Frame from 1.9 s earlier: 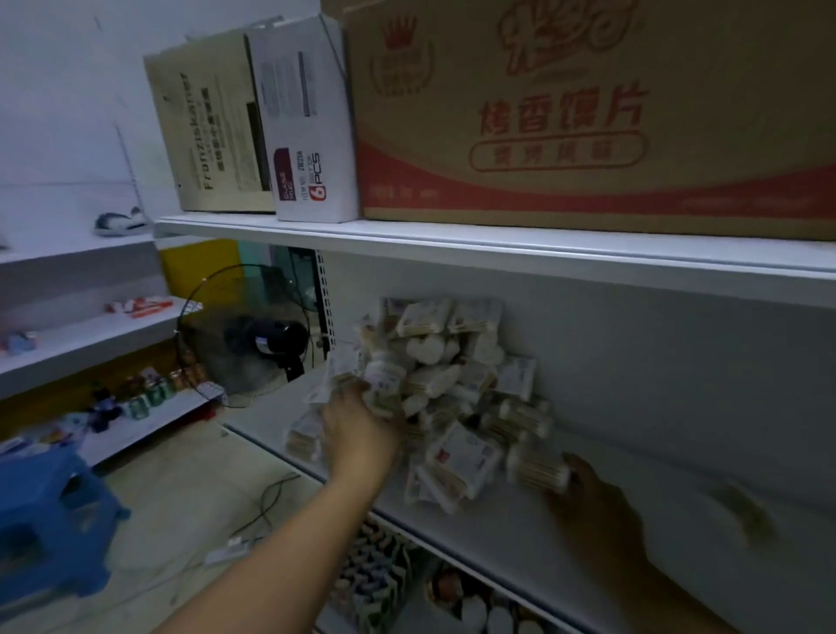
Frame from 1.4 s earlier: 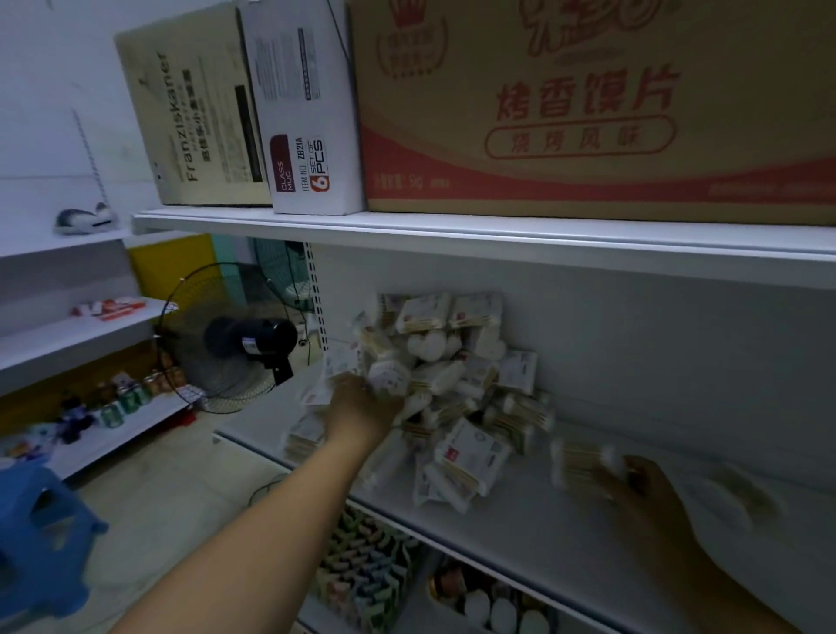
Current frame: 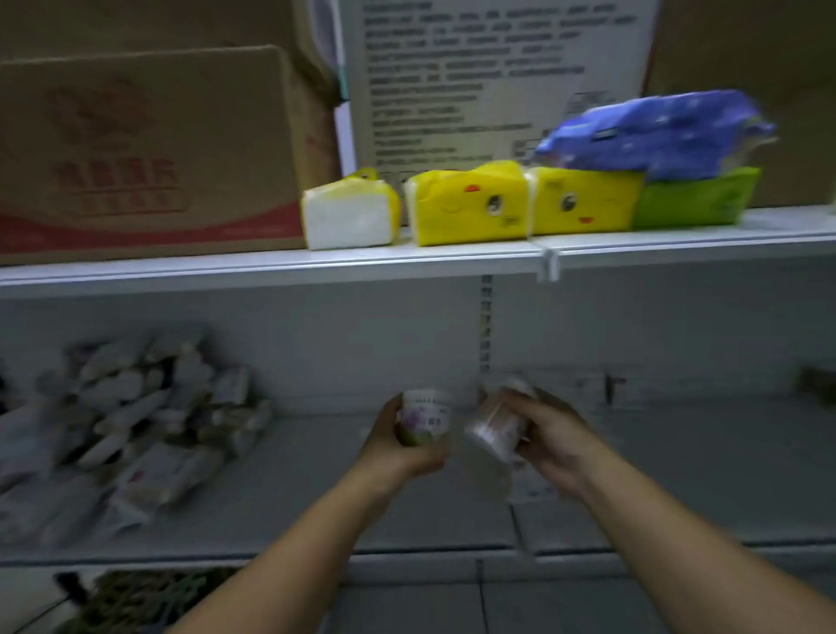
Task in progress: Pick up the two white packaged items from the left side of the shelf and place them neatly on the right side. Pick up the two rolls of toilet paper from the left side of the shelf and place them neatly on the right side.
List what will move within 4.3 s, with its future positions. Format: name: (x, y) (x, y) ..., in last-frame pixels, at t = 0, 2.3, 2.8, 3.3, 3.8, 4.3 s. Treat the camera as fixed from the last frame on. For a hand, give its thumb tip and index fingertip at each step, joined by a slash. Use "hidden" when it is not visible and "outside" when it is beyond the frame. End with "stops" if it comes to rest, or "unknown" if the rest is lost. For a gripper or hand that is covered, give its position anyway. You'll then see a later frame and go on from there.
heart-shaped cotton swab tub: (423, 417) outside outside outside stops
heart-shaped cotton swab tub: (498, 425) outside outside outside hidden hidden
left hand: (457, 447)/(431, 398) outside outside (763, 385)/(709, 353) (432, 532)/(371, 491) (231, 539)/(186, 526)
right hand: (497, 394)/(492, 389) outside outside (822, 459)/(768, 426) (492, 560)/(442, 500) (275, 500)/(241, 476)

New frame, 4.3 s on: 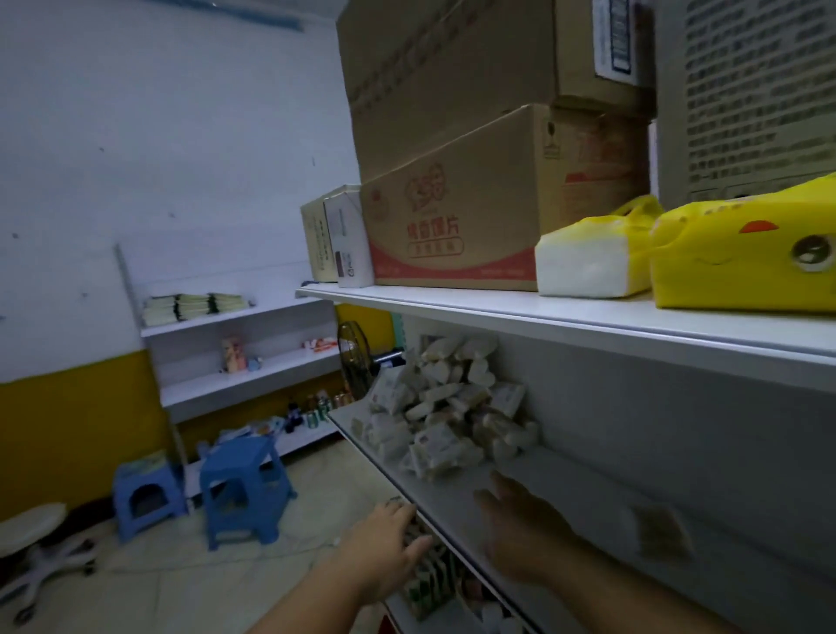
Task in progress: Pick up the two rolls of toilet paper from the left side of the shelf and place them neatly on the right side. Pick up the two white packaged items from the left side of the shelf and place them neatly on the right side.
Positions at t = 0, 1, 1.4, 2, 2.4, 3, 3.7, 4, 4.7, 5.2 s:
flat white cotton swab packet: hidden (389, 392) (389, 388) (590, 533) outside outside outside outside stops
flat white cotton swab packet: (440, 444) (449, 437) (472, 431) (697, 621) outside outside outside outside stops
flat white cotton swab packet: hidden (428, 455) (428, 455) hidden hidden hidden hidden hidden (435, 451) (448, 463)
left hand: (437, 528)/(424, 496) (388, 393)/(380, 396) (389, 385)/(382, 378) (600, 538)/(603, 492) outside outside outside outside/(708, 630) (418, 457)/(423, 444) (443, 462)/(443, 432)
right hand: (484, 522)/(471, 482) (450, 439)/(467, 433) (480, 433)/(489, 429) (707, 614)/(695, 572) outside outside outside outside (484, 496)/(484, 494) (501, 491)/(497, 498)

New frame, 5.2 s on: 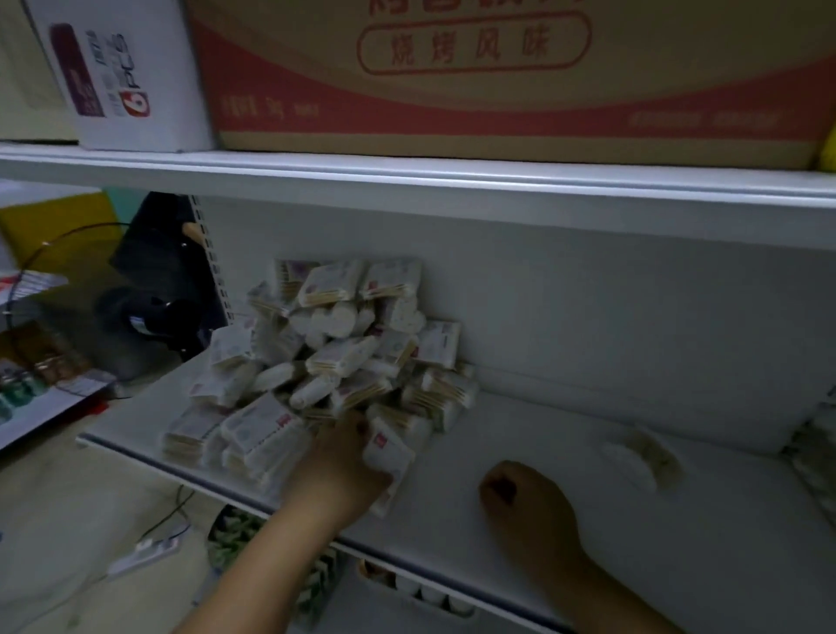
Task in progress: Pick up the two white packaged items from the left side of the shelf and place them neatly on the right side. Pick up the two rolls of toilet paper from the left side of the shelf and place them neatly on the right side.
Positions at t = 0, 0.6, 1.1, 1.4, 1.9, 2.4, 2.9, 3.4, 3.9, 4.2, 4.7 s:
flat white cotton swab packet: (388, 460) (503, 496) (706, 559) outside outside outside outside hidden hidden hidden hidden
flat white cotton swab packet: (644, 460) (643, 459) outside outside outside outside outside hidden hidden hidden hidden
left hand: (397, 468)/(369, 418) (526, 504)/(511, 473) (707, 570)/(726, 530) outside outside outside outside outside outside outside/(332, 588) (209, 489)/(219, 467)
right hand: (486, 477)/(486, 489) (620, 457)/(662, 443) outside outside outside outside outside outside outside/(620, 542) (510, 583)/(477, 500) (299, 453)/(306, 430)

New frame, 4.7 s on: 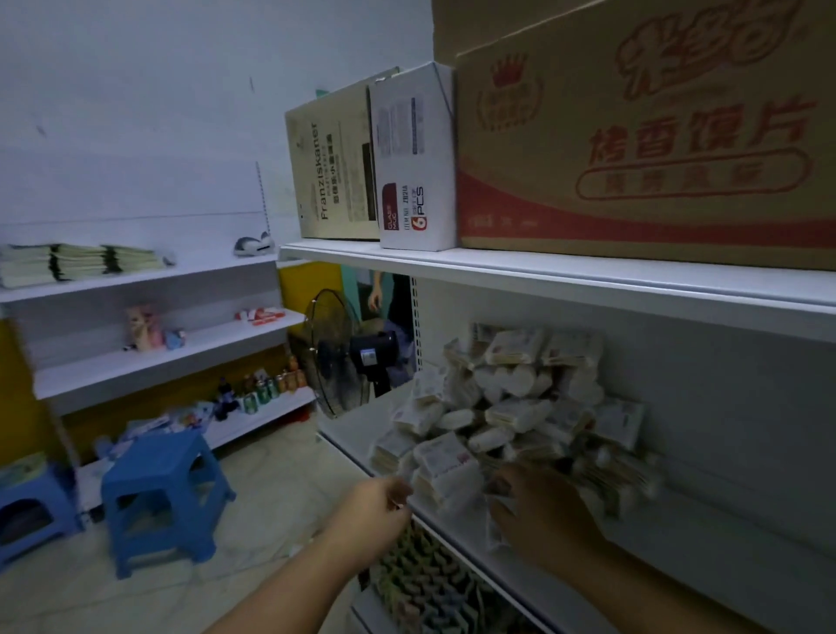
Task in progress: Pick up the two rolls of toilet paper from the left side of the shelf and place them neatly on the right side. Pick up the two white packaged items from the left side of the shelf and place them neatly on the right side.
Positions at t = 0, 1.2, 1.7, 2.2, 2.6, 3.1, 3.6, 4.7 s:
flat white cotton swab packet: hidden (422, 371) (508, 445) outside hidden hidden hidden hidden
flat white cotton swab packet: (444, 457) (444, 418) (588, 502) hidden hidden hidden hidden hidden
left hand: (410, 497)/(416, 483) (423, 378)/(423, 364) (505, 457)/(524, 440) outside unknown
right hand: (482, 490)/(487, 473) (456, 419)/(492, 391) (615, 478)/(610, 472) unknown

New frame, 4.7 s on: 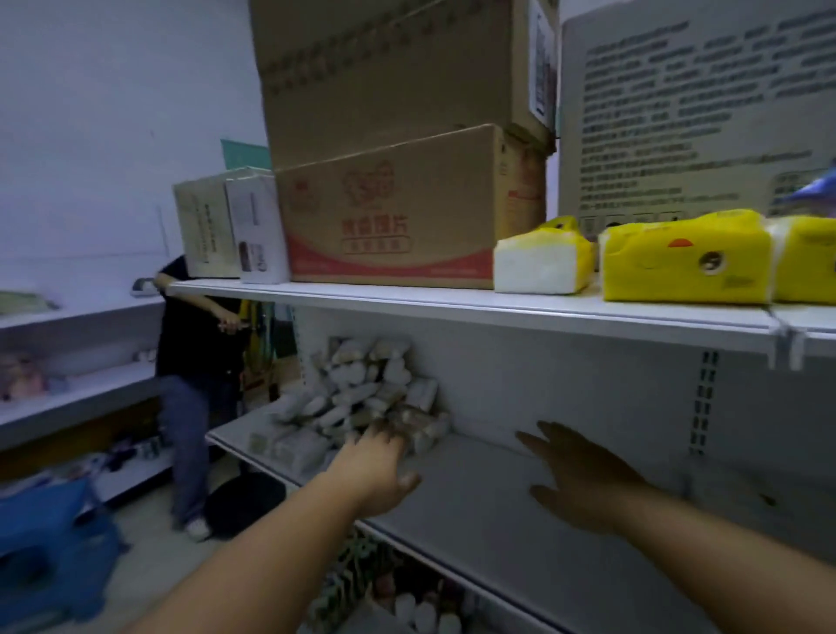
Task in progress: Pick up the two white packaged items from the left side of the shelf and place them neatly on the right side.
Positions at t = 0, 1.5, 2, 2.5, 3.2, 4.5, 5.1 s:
flat white cotton swab packet: (351, 349) (357, 348) (358, 348) (463, 444) outside outside hidden
flat white cotton swab packet: (388, 348) (386, 347) (394, 359) (523, 468) outside outside hidden
left hand: (424, 469)/(410, 429) (355, 344)/(346, 359) (362, 351)/(349, 337) (460, 433)/(464, 424) (826, 559)/(817, 515) outside (578, 465)/(551, 419)
right hand: (520, 477)/(512, 416) (395, 335)/(405, 341) (401, 368)/(405, 364) (517, 484)/(528, 453) outside outside (661, 479)/(647, 442)

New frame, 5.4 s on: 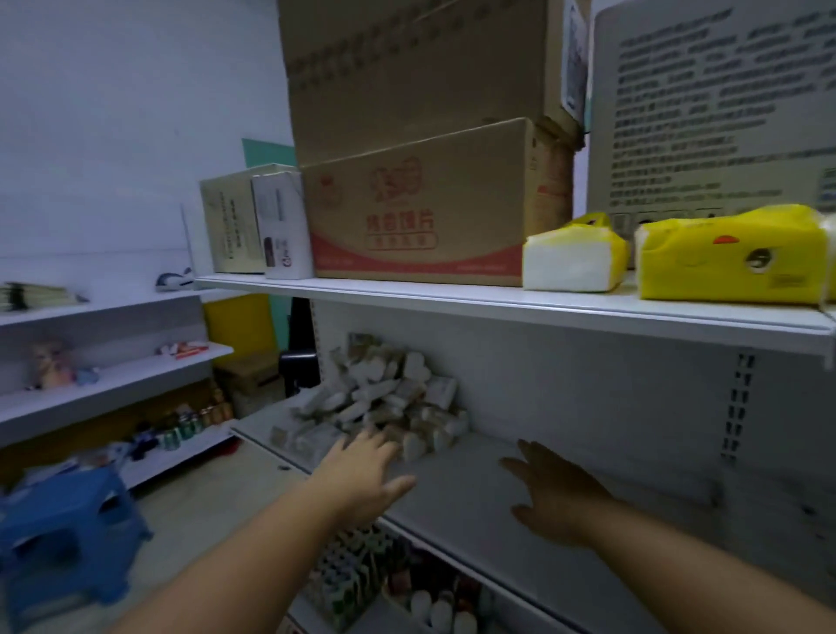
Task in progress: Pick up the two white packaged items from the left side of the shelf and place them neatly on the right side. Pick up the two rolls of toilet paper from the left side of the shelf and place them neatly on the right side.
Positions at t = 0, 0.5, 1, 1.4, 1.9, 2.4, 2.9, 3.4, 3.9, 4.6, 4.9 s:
heart-shaped cotton swab tub: hidden (359, 342) (359, 342) (359, 341) (331, 327) (383, 400) outside outside hidden hidden hidden
heart-shaped cotton swab tub: hidden hidden hidden (373, 354) (366, 333) (457, 413) outside hidden hidden hidden hidden
left hand: (417, 471)/(405, 435) (351, 435)/(347, 417) (339, 369)/(333, 350) (362, 355)/(357, 334) (333, 342)/(335, 322) (381, 385)/(417, 395) outside unknown
right hand: (503, 496)/(495, 440) (412, 416)/(416, 403) (372, 369)/(374, 346) (369, 370)/(371, 350) (363, 329)/(373, 324) (479, 399)/(459, 401) outside unknown

